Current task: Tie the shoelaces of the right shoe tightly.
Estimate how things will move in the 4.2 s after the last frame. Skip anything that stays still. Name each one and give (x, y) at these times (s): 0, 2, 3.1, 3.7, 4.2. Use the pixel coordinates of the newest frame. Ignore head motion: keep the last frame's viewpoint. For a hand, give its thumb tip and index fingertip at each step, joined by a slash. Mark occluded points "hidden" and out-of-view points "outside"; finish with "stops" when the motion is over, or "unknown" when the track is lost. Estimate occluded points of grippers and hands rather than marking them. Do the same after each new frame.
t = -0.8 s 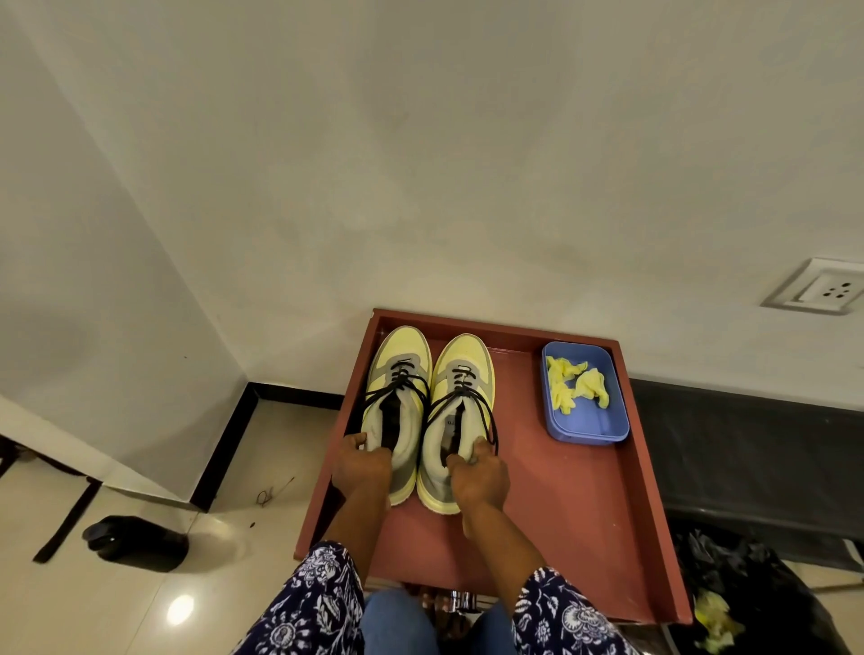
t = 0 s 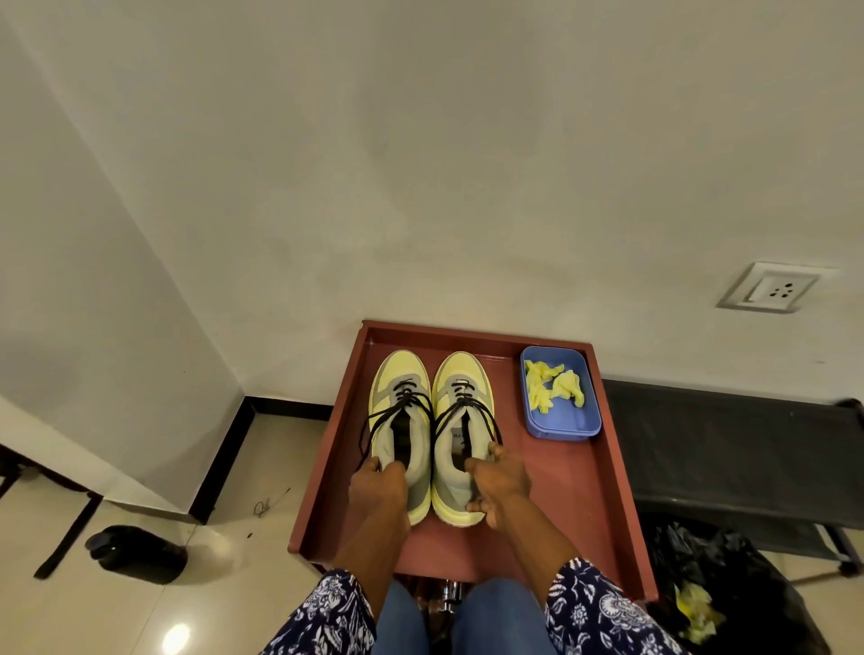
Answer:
yellow and grey sneaker with black laces: (401, 429) (675, 432) (661, 441) stops
yellow and grey sneaker with black laces: (463, 434) (760, 452) (728, 454) (718, 456) (721, 456)
left hand: (399, 469)/(390, 459) (697, 470)/(684, 469) (695, 488)/(673, 471) (688, 484)/(659, 470) (694, 484)/(669, 472)
right hand: (464, 466)/(483, 443) (777, 481)/(788, 469) (755, 487)/(760, 470) (742, 494)/(749, 477) (745, 483)/(762, 487)

